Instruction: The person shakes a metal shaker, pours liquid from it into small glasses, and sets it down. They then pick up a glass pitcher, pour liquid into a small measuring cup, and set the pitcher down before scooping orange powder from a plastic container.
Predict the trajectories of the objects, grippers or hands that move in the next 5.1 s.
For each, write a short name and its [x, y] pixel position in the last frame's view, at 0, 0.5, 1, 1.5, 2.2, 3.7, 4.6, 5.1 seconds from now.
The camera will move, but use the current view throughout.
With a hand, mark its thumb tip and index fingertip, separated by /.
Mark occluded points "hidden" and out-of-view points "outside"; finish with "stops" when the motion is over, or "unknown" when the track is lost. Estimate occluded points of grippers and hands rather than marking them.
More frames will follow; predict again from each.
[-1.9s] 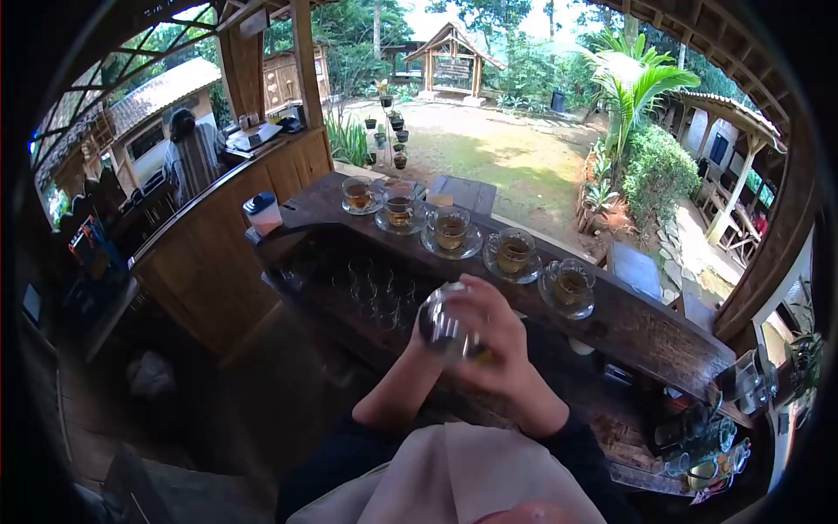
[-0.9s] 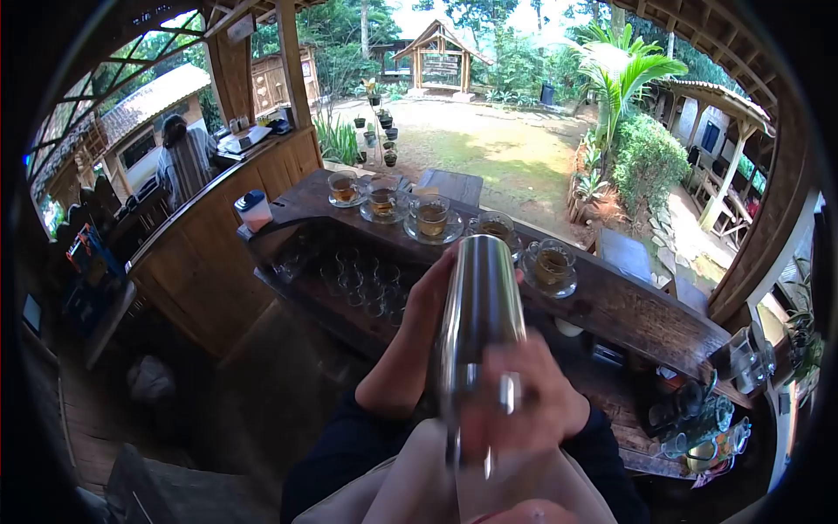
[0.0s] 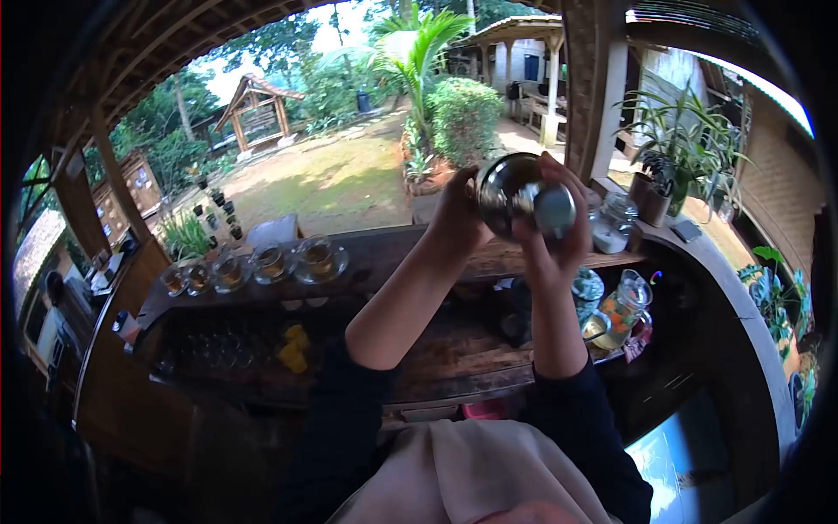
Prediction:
stainless steel cocktail shaker: [520, 198] [662, 219] [702, 244] [720, 300] [705, 212] [388, 204] [232, 276] [211, 297]
left hand: [502, 190]/[513, 172] [634, 180]/[647, 177] [670, 153]/[698, 169] [707, 187]/[716, 190] [675, 158]/[681, 159] [386, 187]/[413, 183] [233, 260]/[249, 254] [211, 284]/[228, 272]
right hand: [506, 226]/[543, 185] [669, 244]/[707, 212] [716, 272]/[741, 249] [710, 338]/[737, 333] [715, 243]/[741, 225] [360, 238]/[376, 189] [210, 316]/[216, 277] [187, 333]/[180, 301]

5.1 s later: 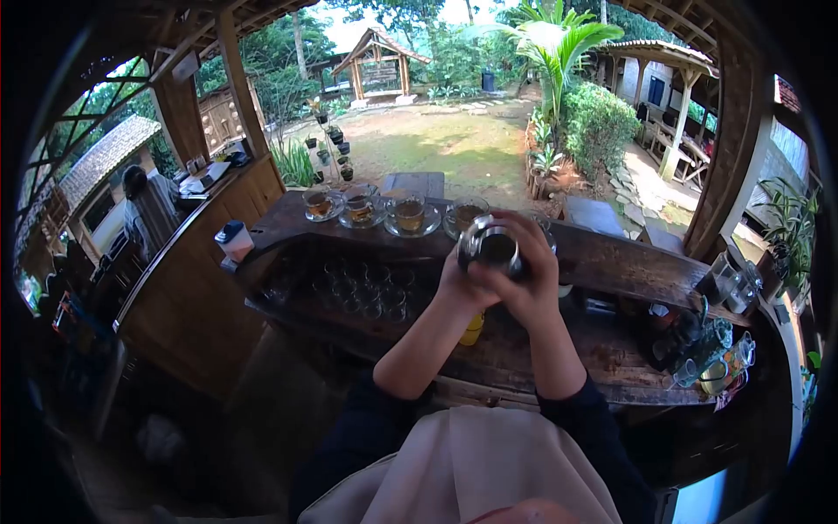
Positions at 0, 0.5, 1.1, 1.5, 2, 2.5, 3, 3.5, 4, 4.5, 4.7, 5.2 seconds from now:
stainless steel cocktail shaker: [491, 249] [448, 268] [439, 318] [430, 284] [387, 281] [410, 321] [400, 357] [364, 390] [376, 395] [399, 365] [390, 273] [403, 272]
left hand: [455, 228]/[490, 223] [427, 230]/[459, 231] [397, 246]/[441, 245] [414, 253]/[443, 251] [330, 293]/[337, 249] [464, 360]/[382, 344] [456, 370]/[374, 346] [432, 397]/[340, 415] [452, 435]/[360, 485] [477, 404]/[380, 399] [448, 313]/[368, 279] [437, 290]/[367, 243]
right hand: [478, 291]/[483, 246] [450, 320]/[443, 280] [438, 400]/[435, 396] [430, 330]/[424, 288] [479, 282]/[477, 247] [447, 271]/[403, 256] [427, 291]/[384, 270] [393, 329]/[327, 304] [407, 357]/[333, 299] [436, 318]/[374, 271] [423, 262]/[401, 263] [443, 268]/[430, 267]

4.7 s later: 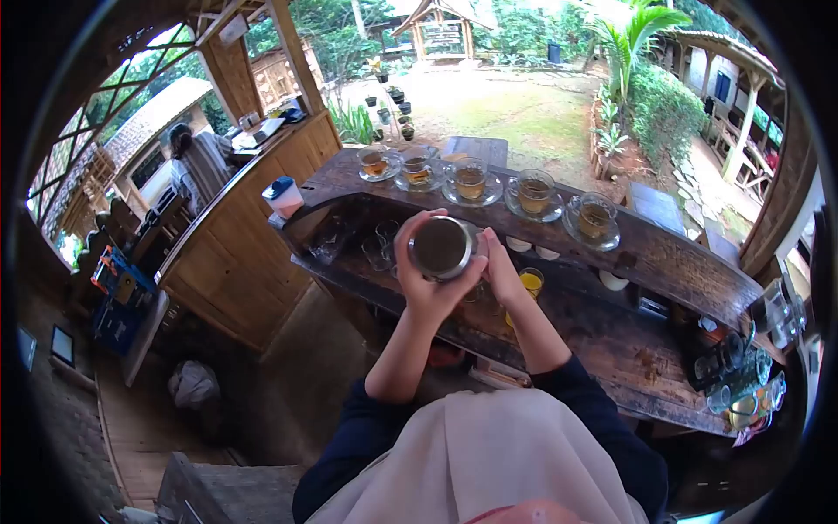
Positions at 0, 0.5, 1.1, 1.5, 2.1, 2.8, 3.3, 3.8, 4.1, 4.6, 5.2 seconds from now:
stainless steel cocktail shaker: [443, 249] [457, 249] [479, 304] [504, 298] [581, 423] [533, 354] [483, 316] [426, 281] [455, 395] [507, 428] [556, 284]
left hand: [501, 303]/[417, 258] [493, 278]/[419, 216] [516, 382]/[399, 341] [539, 335]/[473, 266] [591, 505]/outside [585, 382]/[527, 361] [536, 351]/[468, 327] [469, 302]/[394, 275] [527, 443]/[459, 509] [543, 448]/[465, 475] [627, 333]/[540, 315]
right hand: [480, 238]/[456, 236] [501, 248]/[487, 243] [533, 269]/[508, 225] [557, 282]/[528, 255] [615, 353]/[563, 308] [545, 300]/[502, 302] [506, 267]/[462, 280] [471, 251]/[430, 264] [495, 310]/[409, 277] [539, 334]/[475, 285] [579, 241]/[543, 230]

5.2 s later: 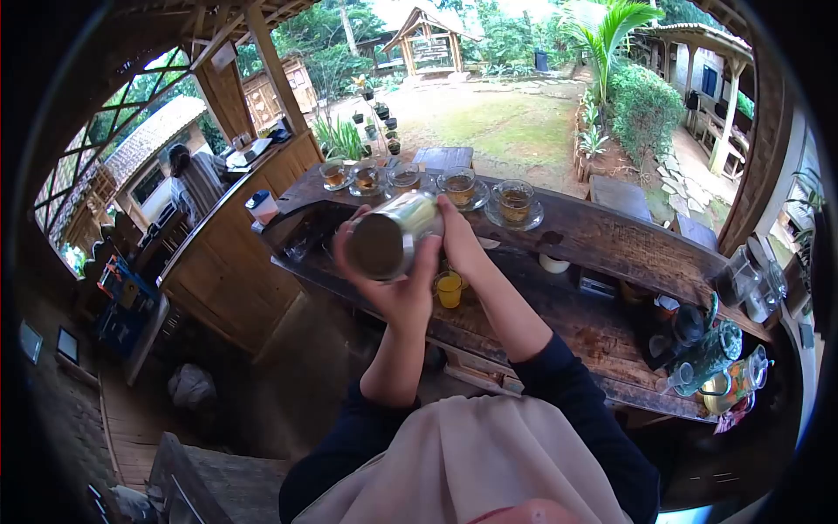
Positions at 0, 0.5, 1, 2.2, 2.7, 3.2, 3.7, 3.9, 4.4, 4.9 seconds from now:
stainless steel cocktail shaker: [393, 236] [412, 229] [406, 238] [516, 305] [594, 309] [641, 301] [623, 343] [628, 467] [525, 432] [345, 375]
left hand: [425, 259]/[343, 243] [444, 247]/[364, 215] [436, 261]/[361, 225] [508, 359]/[472, 312] [589, 357]/[597, 318] [647, 358]/[646, 312] [653, 406]/[622, 353] [629, 477]/[620, 443] [510, 485]/[474, 508] [341, 431]/[283, 429]
right hand: [432, 207]/[415, 206] [462, 196]/[437, 209] [469, 196]/[453, 211] [572, 254]/[545, 224] [622, 269]/[584, 245] [637, 264]/[602, 257] [663, 315]/[619, 277] [668, 446]/[661, 333] [596, 396]/[545, 305] [404, 319]/[368, 269]

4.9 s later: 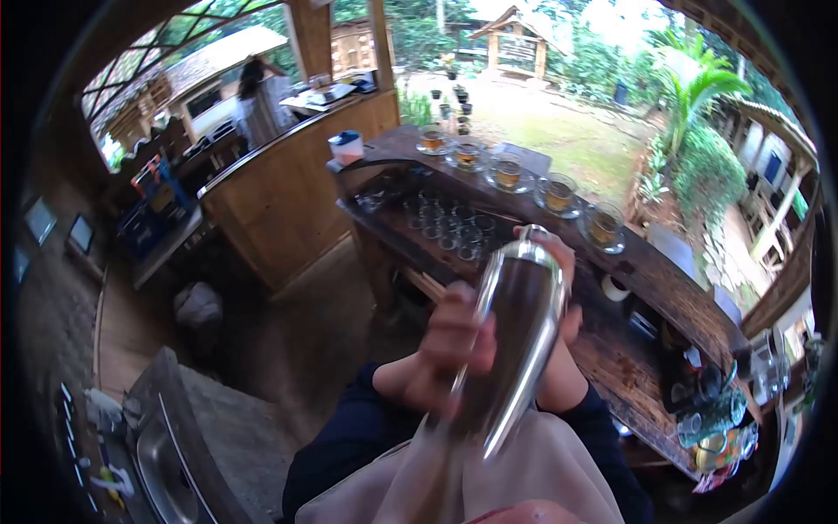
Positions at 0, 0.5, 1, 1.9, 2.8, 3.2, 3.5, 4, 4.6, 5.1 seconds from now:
stainless steel cocktail shaker: [508, 341] [463, 305] [588, 334] [692, 357] [649, 323] [579, 244] [528, 246] [490, 184] [562, 192] [683, 233]
left hand: [506, 398]/[447, 391] [504, 345]/[442, 303] [616, 395]/[606, 367] [714, 398]/[721, 368] [680, 359]/[684, 331] [603, 269]/[576, 221] [507, 264]/[495, 251] [480, 189]/[470, 153] [529, 183]/[561, 182] [645, 210]/[677, 220]
right hand: [563, 299]/[529, 243] [516, 253]/[476, 227] [611, 290]/[573, 264] [703, 313]/[676, 302] [666, 279]/[636, 266] [600, 224]/[572, 218] [564, 211]/[550, 179] [541, 187]/[537, 169] [543, 187]/[557, 170] [678, 228]/[695, 216]

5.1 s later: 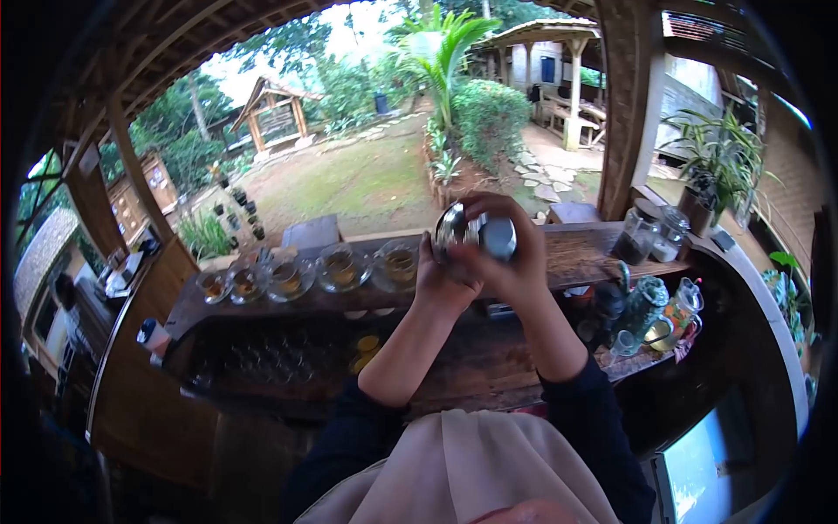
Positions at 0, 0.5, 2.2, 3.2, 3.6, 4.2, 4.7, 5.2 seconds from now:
stainless steel cocktail shaker: [469, 237] [656, 236] [744, 284] [716, 229] [694, 331] [460, 264] [339, 307] [308, 327]
left hand: [420, 234]/[458, 221] [592, 194]/[635, 204] [725, 213]/[732, 215] [682, 198]/[700, 208] [681, 264]/[704, 239] [431, 266]/[461, 257] [320, 317]/[346, 308] [305, 329]/[323, 314]
right hand: [449, 258]/[463, 224] [672, 271]/[700, 241] [774, 296]/[761, 296] [721, 268]/[737, 236] [677, 407]/[673, 414] [449, 306]/[454, 258] [318, 330]/[322, 297] [281, 366]/[275, 332]

